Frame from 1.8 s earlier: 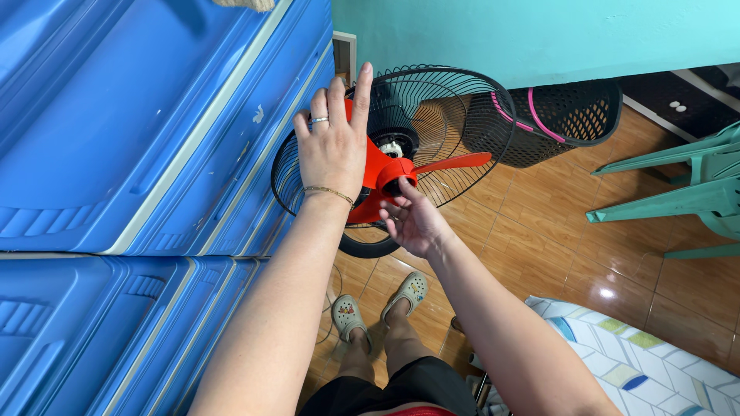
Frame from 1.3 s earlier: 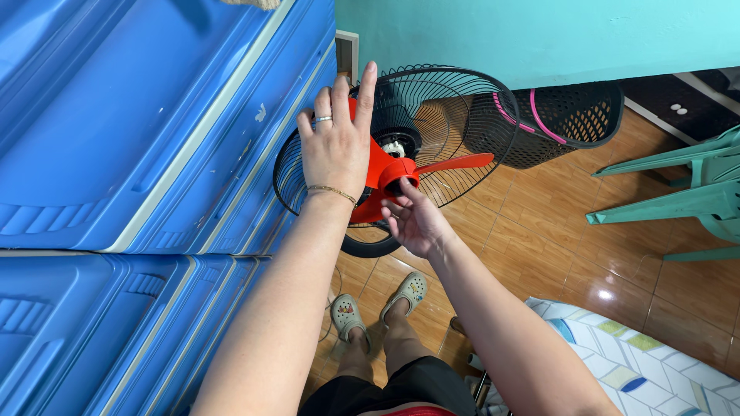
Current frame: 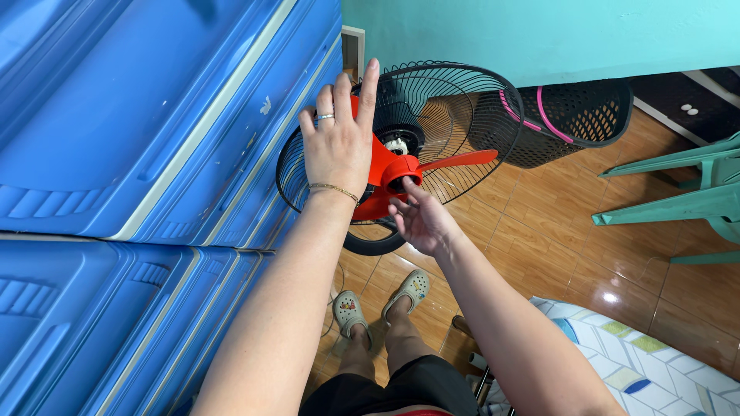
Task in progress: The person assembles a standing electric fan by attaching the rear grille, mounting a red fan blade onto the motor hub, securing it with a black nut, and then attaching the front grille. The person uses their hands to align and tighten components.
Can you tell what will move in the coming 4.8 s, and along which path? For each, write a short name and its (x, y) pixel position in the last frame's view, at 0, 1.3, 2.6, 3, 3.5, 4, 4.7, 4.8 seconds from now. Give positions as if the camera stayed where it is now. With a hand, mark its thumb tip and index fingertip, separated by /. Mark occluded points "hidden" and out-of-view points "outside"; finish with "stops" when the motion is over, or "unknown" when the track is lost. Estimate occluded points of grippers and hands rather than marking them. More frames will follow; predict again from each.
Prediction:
black standing fan with rear grille: (397, 140) (397, 140) (391, 136) (388, 138) (382, 143) stops
left hand: (353, 120)/(370, 62) (356, 121)/(374, 62) (400, 163)/(389, 170) (404, 160)/(391, 169) (398, 163)/(386, 173) (396, 165)/(385, 167) (395, 162)/(383, 173) (396, 160)/(382, 174)
right hand: (414, 178)/(400, 194) (418, 183)/(393, 194) (416, 174)/(393, 191) (402, 174)/(409, 194) (405, 174)/(390, 191) (385, 188)/(391, 207) (404, 171)/(389, 197) (405, 170)/(390, 192)

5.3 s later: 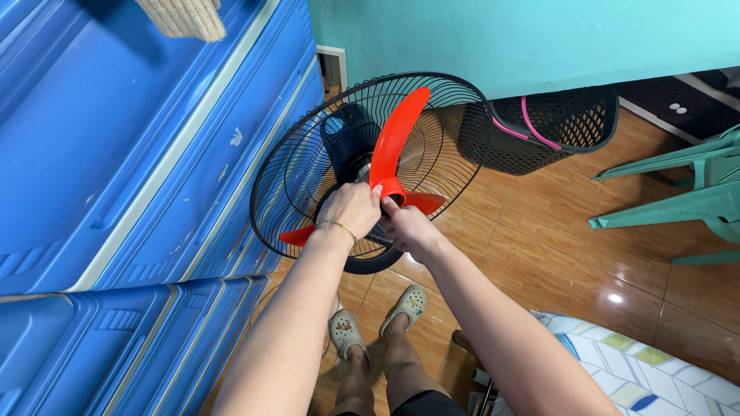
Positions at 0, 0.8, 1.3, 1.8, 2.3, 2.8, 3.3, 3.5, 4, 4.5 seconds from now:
black blade nut: (392, 202) (389, 206) (391, 206) (389, 230) stops
red three-wing fan blade: (388, 191) (387, 194) (387, 194) (379, 202) (362, 228) (366, 291) stops
black standing fan with rear grille: (364, 165) (364, 168) (363, 167) (372, 171) (356, 191) (362, 222) stops
left hand: (378, 187)/(368, 203) (378, 191)/(366, 206) (378, 192)/(367, 209) (361, 215)/(352, 220) (310, 280)/(311, 242) outside outside outside outside outside
right hand: (385, 196)/(389, 222) (380, 198)/(381, 228) (382, 206)/(398, 233) (393, 222)/(398, 188) (392, 238)/(400, 231) (411, 322)/(378, 292) outside outside outside outside

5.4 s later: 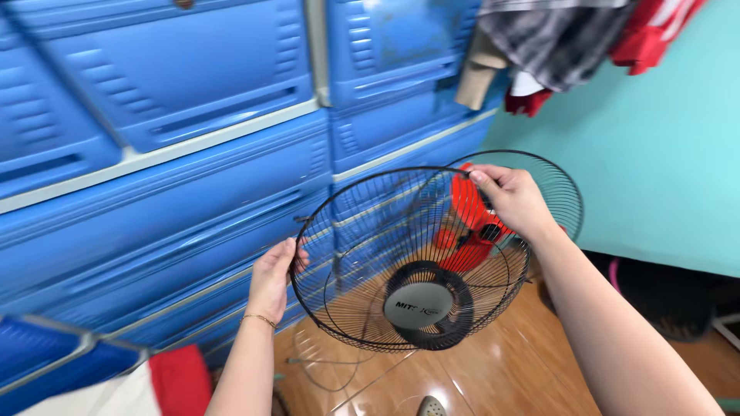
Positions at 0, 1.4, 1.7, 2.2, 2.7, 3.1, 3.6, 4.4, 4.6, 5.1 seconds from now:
black front grille with grey logo disc: (414, 277) (480, 208) (493, 224) (457, 232) (478, 212) (483, 232) (504, 220) (494, 230) (492, 232) (490, 223)
left hand: (290, 243)/(305, 246) (355, 152)/(368, 162) (337, 153)/(366, 159) (337, 192)/(342, 167) (328, 160)/(340, 169) (375, 185)/(377, 183) (405, 181)/(407, 181) (404, 185)/(406, 186) (404, 185)/(406, 185) (399, 183)/(401, 184)
right hand: (473, 174)/(467, 173) (659, 218)/(647, 207) (731, 231)/(700, 201) (624, 243)/(617, 217) (677, 192)/(638, 201) (623, 214)/(609, 214) (624, 197)/(623, 197) (612, 218)/(611, 218) (608, 224)/(607, 224) (605, 225)/(593, 222)

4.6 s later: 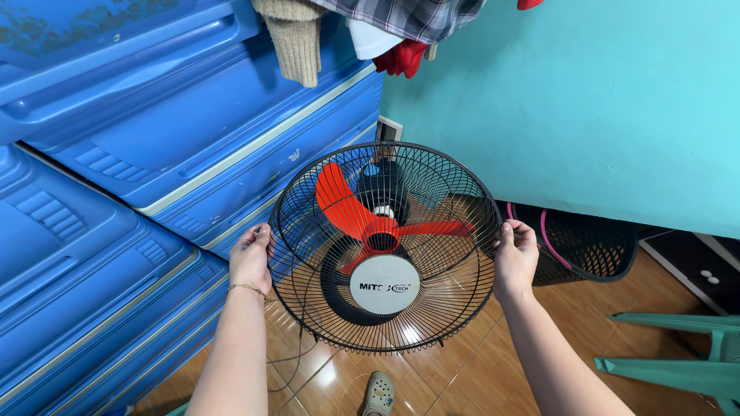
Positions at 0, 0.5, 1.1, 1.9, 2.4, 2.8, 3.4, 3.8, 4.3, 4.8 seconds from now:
black front grille with grey logo disc: (384, 259) (384, 241) (364, 225) (381, 230) (373, 229) (379, 230) (381, 229) (381, 228) (384, 209) (370, 213)
left hand: (267, 226)/(270, 225) (268, 217)/(272, 217) (253, 197)/(257, 197) (267, 206)/(274, 203) (263, 201)/(266, 199) (266, 201)/(271, 198) (270, 208)/(271, 198) (278, 167)/(273, 157) (409, 189)/(391, 134) (375, 147)/(372, 140)
right hand: (505, 224)/(505, 223) (505, 221)/(494, 217) (486, 216)/(478, 218) (505, 218)/(492, 219) (499, 218)/(487, 222) (501, 215)/(489, 219) (503, 213)/(493, 215) (502, 213)/(493, 216) (508, 198)/(515, 193) (379, 148)/(380, 139)

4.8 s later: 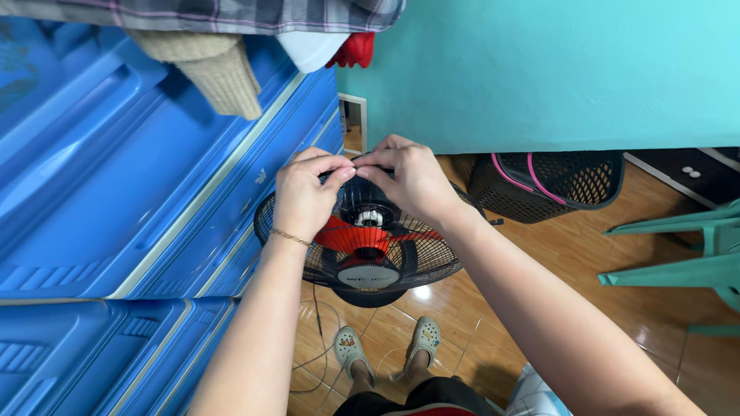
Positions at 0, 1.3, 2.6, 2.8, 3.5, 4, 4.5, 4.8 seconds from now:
black front grille with grey logo disc: (368, 245) (376, 259) (373, 244) (372, 244) (348, 249) (354, 237) stops
black standing fan with rear grille: (369, 215) (364, 227) (363, 216) (363, 217) (349, 219) (357, 208) stops
left hand: (352, 170)/(346, 162) (359, 186)/(345, 175) (267, 202)/(259, 216) (272, 183)/(262, 197) (370, 234)/(327, 156) (369, 220)/(335, 143) (370, 222)/(340, 142) (372, 224)/(343, 145)
right hand: (359, 173)/(356, 161) (364, 186)/(364, 177) (460, 164)/(458, 160) (469, 168)/(465, 169) (453, 181)/(447, 175) (468, 211)/(462, 210) (466, 218)/(468, 212) (472, 215)/(474, 197)

